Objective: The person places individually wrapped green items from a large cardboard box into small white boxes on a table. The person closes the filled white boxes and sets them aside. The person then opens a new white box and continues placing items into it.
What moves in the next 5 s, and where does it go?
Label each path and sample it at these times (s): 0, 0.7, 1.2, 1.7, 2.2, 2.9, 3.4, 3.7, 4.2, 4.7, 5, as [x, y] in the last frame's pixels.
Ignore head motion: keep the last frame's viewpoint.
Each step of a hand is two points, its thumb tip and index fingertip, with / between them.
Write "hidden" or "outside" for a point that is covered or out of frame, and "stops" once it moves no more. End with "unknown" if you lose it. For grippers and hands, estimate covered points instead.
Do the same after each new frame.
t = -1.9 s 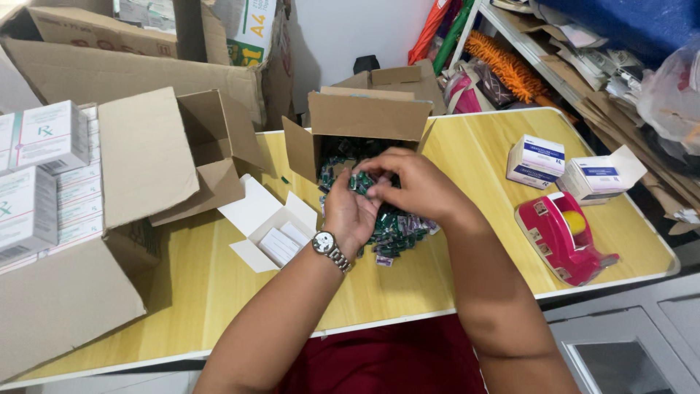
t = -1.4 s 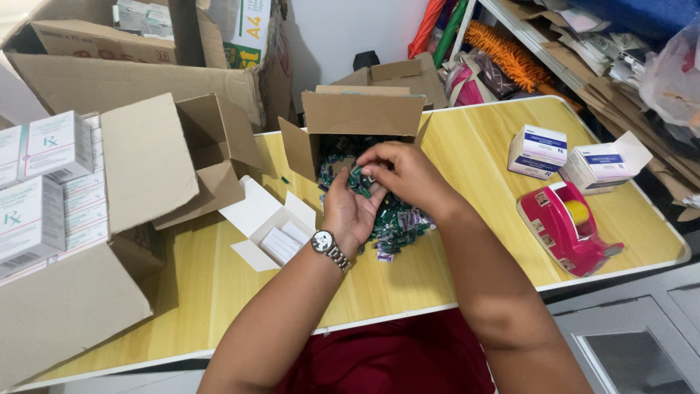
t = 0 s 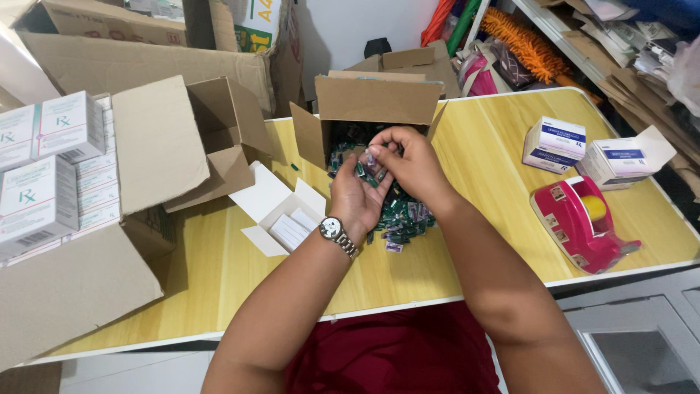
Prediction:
handful of green wrapped capsules: [369, 170] [375, 168] [369, 172] [372, 172] [370, 175] [377, 174] [401, 159] [402, 157] [397, 161] [387, 180] [382, 176]
left hand: [353, 154]/[369, 153] [349, 157]/[372, 147] [353, 159]/[375, 146] [353, 157]/[372, 147] [351, 157]/[372, 148] [352, 154]/[381, 152] [379, 170]/[384, 148] [366, 162]/[370, 150] [351, 158]/[341, 143] [352, 160]/[343, 145] [354, 150]/[348, 133]
right hand: [373, 149]/[373, 146] [398, 134]/[388, 134] [366, 175]/[371, 166] [377, 153]/[381, 155] [370, 174]/[371, 167] [379, 154]/[379, 150] [407, 132]/[399, 136] [404, 135]/[404, 137] [382, 166]/[384, 161] [379, 194]/[380, 185] [372, 161]/[369, 163]

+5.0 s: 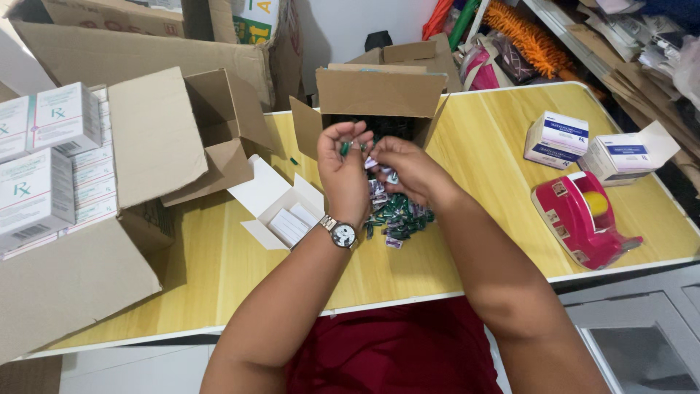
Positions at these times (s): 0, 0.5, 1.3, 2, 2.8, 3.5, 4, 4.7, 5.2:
handful of green wrapped capsules: [385, 172] [360, 175] [307, 181] [291, 218] stops
left hand: [357, 144]/[352, 127] [394, 158]/[375, 117] [472, 306]/[482, 315] [474, 353]/[498, 345] [474, 363]/[494, 351] [470, 358]/[489, 350] [469, 359]/[493, 354] [477, 371]/[495, 360] [472, 376]/[485, 363]
right hand: [375, 156]/[372, 159] [388, 139]/[360, 155] [284, 184]/[283, 184] [316, 253]/[308, 242] [314, 265]/[295, 255] [313, 268]/[295, 271] [323, 282]/[307, 284] [291, 208]/[286, 203] [320, 186]/[325, 177]

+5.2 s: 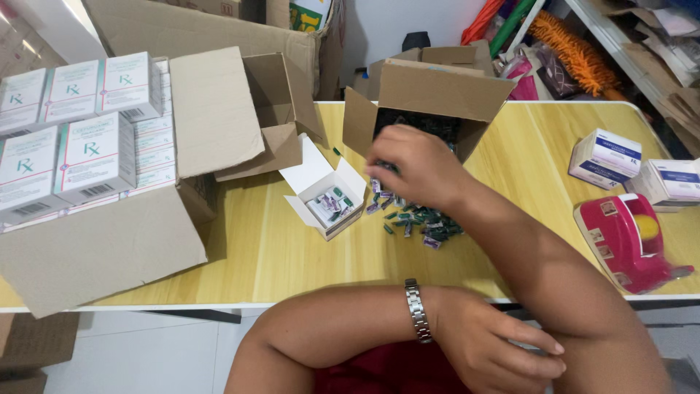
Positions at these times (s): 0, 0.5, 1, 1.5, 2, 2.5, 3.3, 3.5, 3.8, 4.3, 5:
handful of green wrapped capsules: hidden hidden hidden [422, 161] [422, 176] [418, 176] [426, 175] [426, 174] [425, 176] [423, 177] [417, 179]
left hand: [521, 383]/[534, 372] [527, 380]/[530, 370] [489, 210]/[483, 204] [408, 140]/[420, 138] [401, 157]/[419, 151] [405, 151]/[423, 148] [407, 155]/[429, 154] [408, 156]/[430, 155] [408, 157]/[434, 151] [403, 152]/[429, 146] [402, 154]/[428, 146]
right hand: [372, 175]/[378, 166] [382, 248]/[365, 210] [400, 211]/[399, 197] [426, 156]/[430, 154] [437, 133]/[431, 143] [440, 167]/[432, 152] [447, 157]/[444, 149] [445, 156]/[446, 147] [456, 147]/[454, 142] [467, 150]/[461, 148] [432, 168]/[434, 163]

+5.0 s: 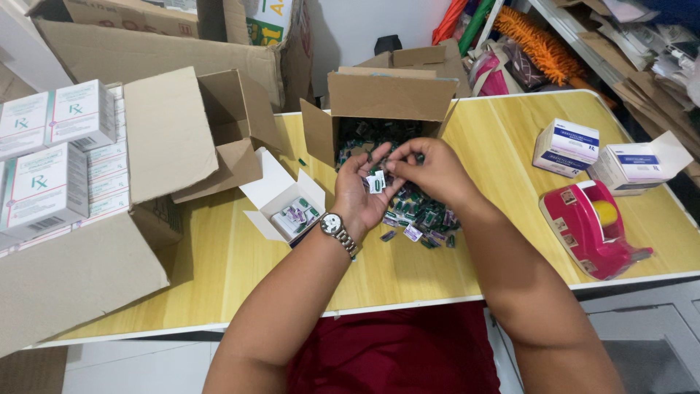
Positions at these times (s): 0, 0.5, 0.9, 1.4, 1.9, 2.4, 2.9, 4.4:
right hand: [390, 167]/[393, 161] [419, 131]/[408, 144] [421, 128]/[410, 147] [395, 156]/[394, 155] [376, 183]/[382, 170] [376, 178]/[379, 172] [371, 199]/[366, 180] [385, 165]/[385, 160]

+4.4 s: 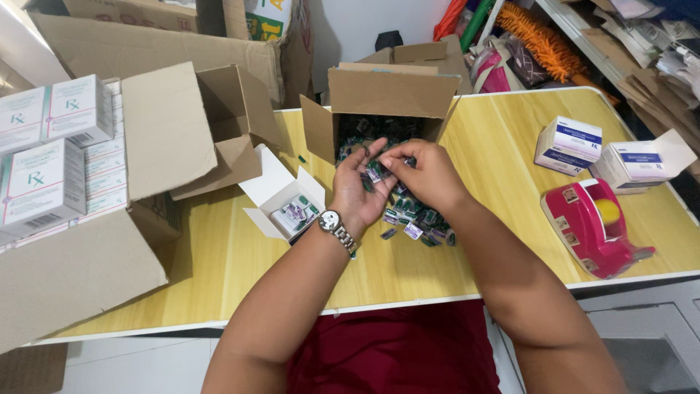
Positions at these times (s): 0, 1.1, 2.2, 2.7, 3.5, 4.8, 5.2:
handful of green wrapped capsules: [375, 174] [374, 173] [376, 174] [387, 168] [376, 174] [387, 167] [301, 175]
right hand: [386, 163]/[386, 158] [398, 145]/[396, 155] [385, 170]/[387, 168] [408, 143]/[406, 152] [385, 170]/[380, 159] [382, 169]/[382, 163] [292, 190]/[294, 175]

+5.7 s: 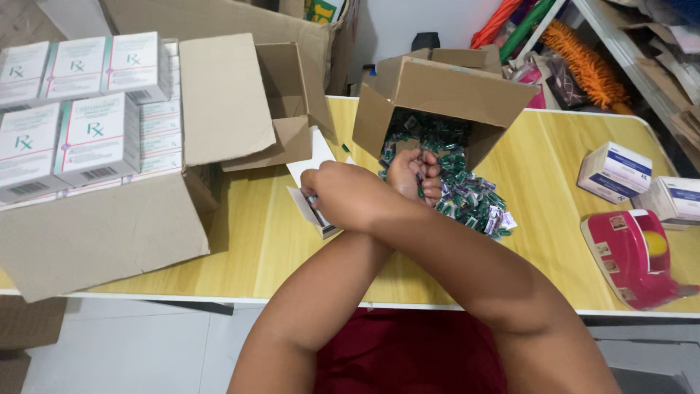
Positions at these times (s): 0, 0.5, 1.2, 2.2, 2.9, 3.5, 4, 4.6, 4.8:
handful of green wrapped capsules: [347, 187] [338, 204] stops
few green wrapped capsules: hidden hidden [419, 173] [436, 184] [427, 173] [430, 180] [460, 171] [452, 165] [448, 166]
left hand: [417, 150]/[426, 161] [418, 150]/[441, 152] [410, 141]/[425, 155] [417, 140]/[464, 152] [395, 134]/[438, 128] [436, 156]/[441, 153] [453, 164]/[457, 163] [448, 160]/[448, 162] [440, 153]/[444, 161]
right hand: [321, 205]/[315, 195] [370, 177]/[368, 167] [452, 199]/[448, 181] [463, 158]/[454, 150] [470, 204]/[466, 175] [461, 176]/[460, 169] [469, 162]/[458, 158] stops

